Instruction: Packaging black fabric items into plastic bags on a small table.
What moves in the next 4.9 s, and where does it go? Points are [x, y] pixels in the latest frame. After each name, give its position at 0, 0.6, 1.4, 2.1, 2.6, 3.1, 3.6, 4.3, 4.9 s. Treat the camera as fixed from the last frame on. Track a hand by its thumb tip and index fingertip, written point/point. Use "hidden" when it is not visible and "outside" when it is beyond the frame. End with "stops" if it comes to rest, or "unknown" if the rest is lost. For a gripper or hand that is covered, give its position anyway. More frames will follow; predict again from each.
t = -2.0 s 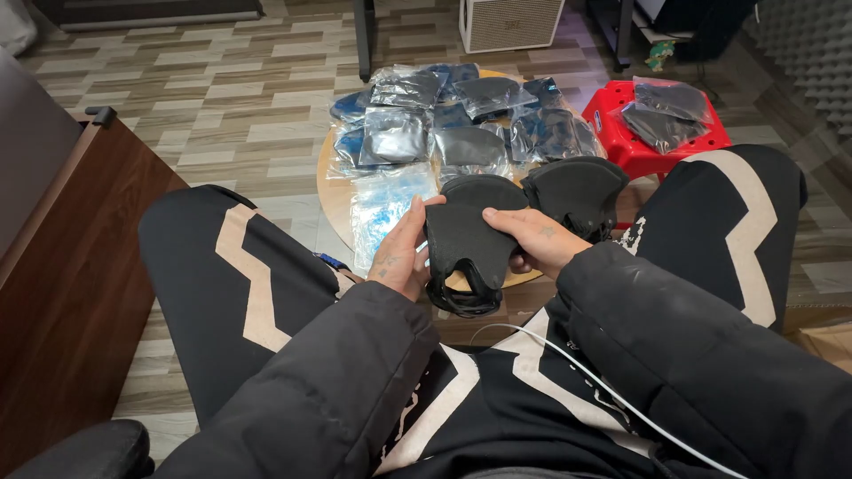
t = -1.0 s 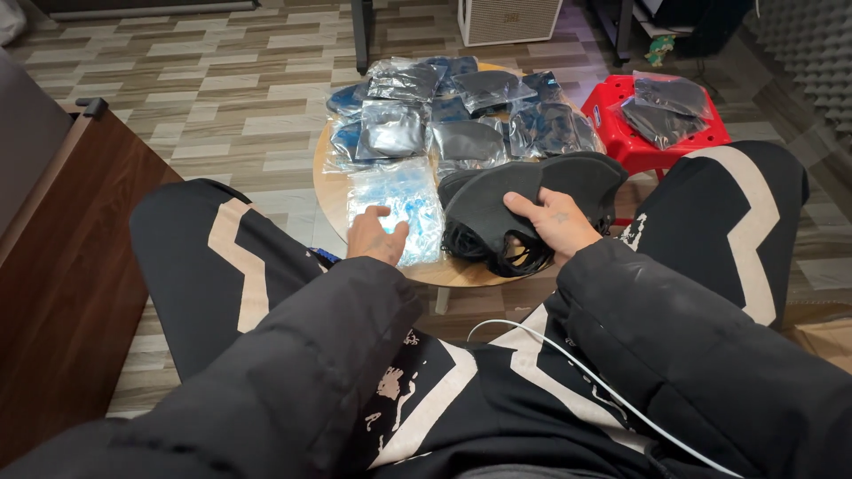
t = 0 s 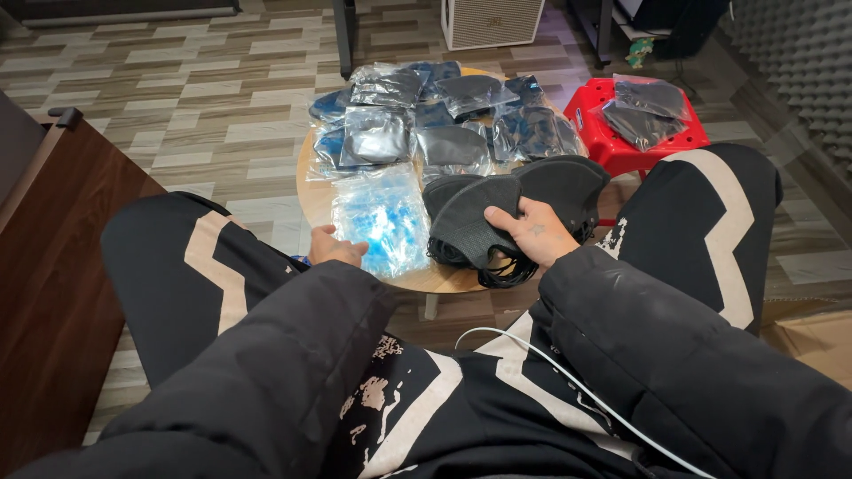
stack of black fabric masks: [477, 222] [477, 223] [474, 210] [496, 156] [499, 182] [501, 189] [501, 189] [498, 192] [457, 198]
clear plastic bag: [381, 222] [383, 230] [376, 225] [397, 220] [381, 224] [392, 223] [391, 218] [386, 212] [396, 206]
left hand: [366, 242]/[338, 233] [377, 240]/[369, 239] [362, 203]/[357, 202] [397, 197]/[394, 178] [363, 211]/[364, 205] [383, 218]/[368, 178] [368, 190]/[361, 193] [353, 175]/[351, 176] [380, 166]/[377, 156]
right hand: [481, 210]/[487, 210] [481, 209]/[487, 209] [474, 198]/[477, 190] [507, 144]/[504, 119] [503, 168]/[508, 161] [506, 176]/[510, 167] [504, 174]/[508, 167] [500, 179]/[503, 173] [459, 188]/[458, 186]

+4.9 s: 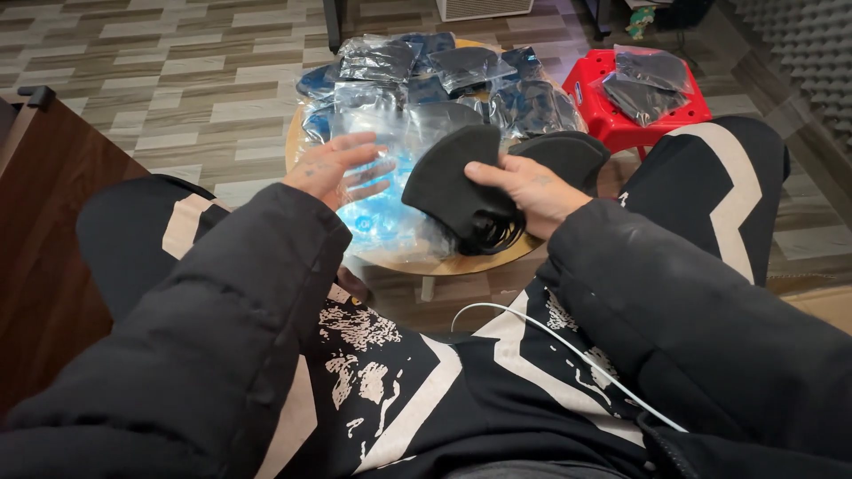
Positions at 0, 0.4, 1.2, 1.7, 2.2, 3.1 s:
stack of black fabric masks: [457, 181] [464, 173] [521, 140] [515, 139] [481, 182] [446, 187]
clear plastic bag: [393, 190] [390, 199] [420, 162] [442, 169] [452, 187] [453, 184]
left hand: [375, 147]/[372, 136] [344, 165]/[342, 165] [417, 170]/[406, 164] [449, 162]/[447, 156] [451, 151]/[455, 147] [433, 165]/[423, 163]
right hand: [458, 170]/[457, 167] [466, 161]/[468, 152] [521, 128]/[525, 117] [515, 131]/[499, 118] [502, 188]/[494, 178] [472, 188]/[472, 189]

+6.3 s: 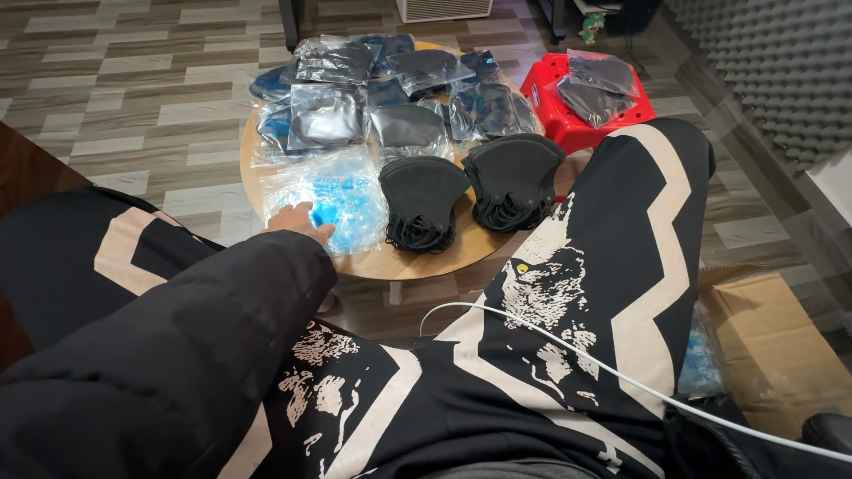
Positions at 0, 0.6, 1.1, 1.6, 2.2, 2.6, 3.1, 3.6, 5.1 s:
small bunch of black fabric masks: [425, 188] [425, 188] [425, 188] [425, 188] [425, 188] [416, 183] [407, 219] [370, 223] [391, 218]
left hand: [332, 221]/[306, 206] [336, 230]/[323, 201] [354, 230]/[339, 215] [365, 215]/[346, 192] [369, 225]/[358, 210] [363, 224]/[353, 210] [396, 200]/[394, 206] [351, 212]/[337, 208] [329, 164]/[361, 191]
right hand: [802, 313]/[792, 297] [679, 384]/[683, 358] [714, 380]/[671, 347] [513, 140]/[510, 146] [436, 216]/[430, 197] [452, 180]/[449, 159] [425, 194]/[419, 187] [441, 217]/[437, 202] [430, 206]/[429, 208]

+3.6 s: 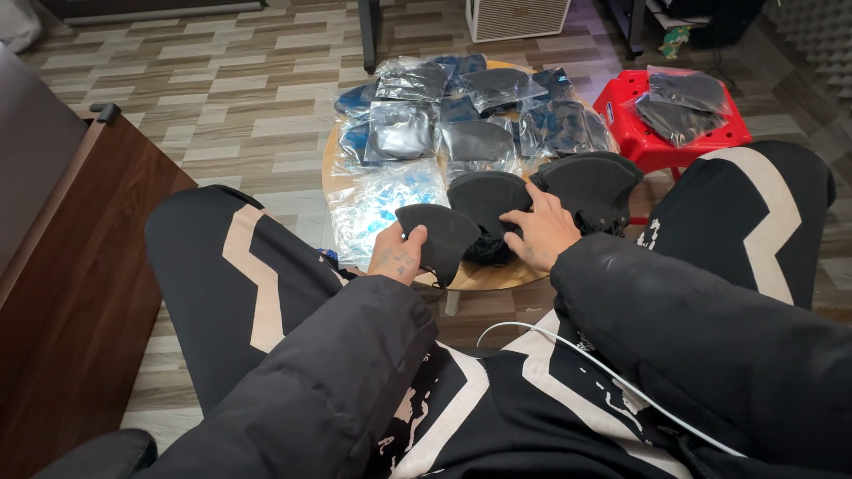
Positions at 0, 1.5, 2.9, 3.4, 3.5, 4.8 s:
small bunch of black fabric masks: [441, 237] [462, 234] [433, 241] [438, 240] [439, 241] [454, 232]
left hand: [425, 226]/[409, 221] [415, 181]/[436, 206] [421, 224]/[407, 237] [419, 226]/[407, 237] [419, 227]/[407, 237] [434, 209]/[427, 216]
right hand: [508, 236]/[505, 220] [501, 225]/[498, 226] [496, 222]/[496, 222] [502, 237]/[505, 220] [502, 236]/[506, 219] [500, 218]/[498, 213]

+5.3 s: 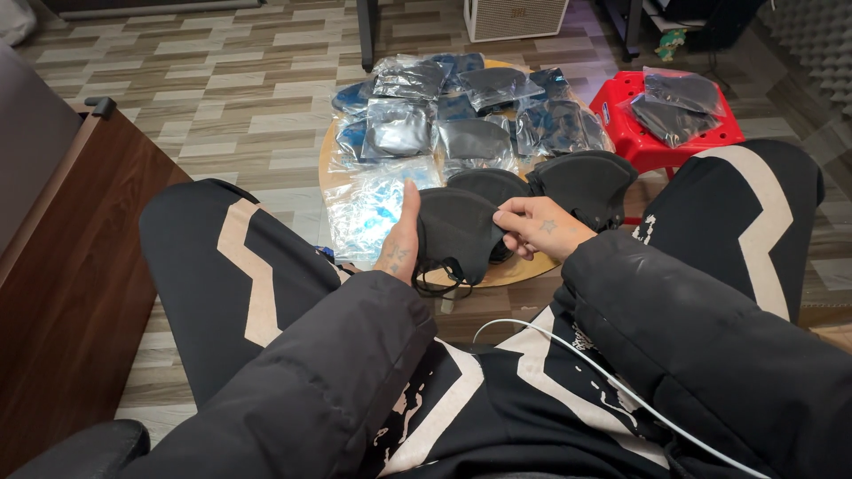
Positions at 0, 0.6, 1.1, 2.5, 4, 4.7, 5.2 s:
small bunch of black fabric masks: [458, 230] [466, 228] [463, 237] [434, 237] [467, 237] [467, 236] [434, 233]
left hand: [425, 177]/[426, 211] [419, 188]/[433, 177] [468, 219]/[455, 230] [422, 229]/[406, 236] [461, 196]/[456, 217] [455, 186]/[465, 195] [423, 215]/[408, 229]
right hand: [497, 219]/[492, 224] [490, 207]/[488, 224] [482, 210]/[480, 226] [526, 197]/[530, 179] [491, 210]/[487, 227] [486, 204]/[482, 221] [491, 234]/[490, 214]

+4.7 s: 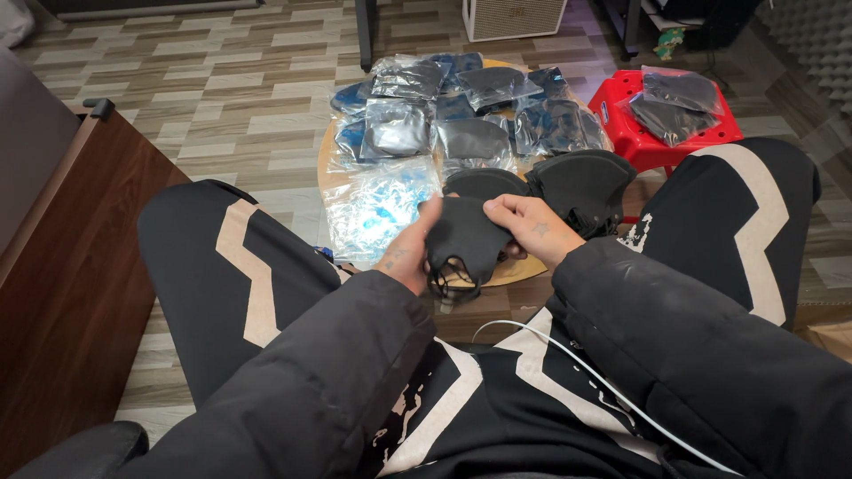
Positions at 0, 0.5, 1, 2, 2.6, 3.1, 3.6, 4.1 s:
small bunch of black fabric masks: [466, 237] [434, 234] [439, 233] [417, 225] [454, 231] [464, 230] [464, 236] [438, 238]
left hand: [454, 187]/[464, 196] [422, 216]/[407, 230] [426, 218]/[411, 229] [399, 214]/[386, 227] [434, 175]/[440, 211] [415, 184]/[433, 177] [432, 187]/[455, 193] [423, 221]/[409, 231]
right hand: [485, 205]/[481, 222] [491, 235]/[489, 215] [482, 239]/[491, 221] [510, 202]/[510, 189] [491, 221]/[491, 217] [489, 207]/[485, 224] [483, 206]/[478, 226] [484, 231]/[489, 203]

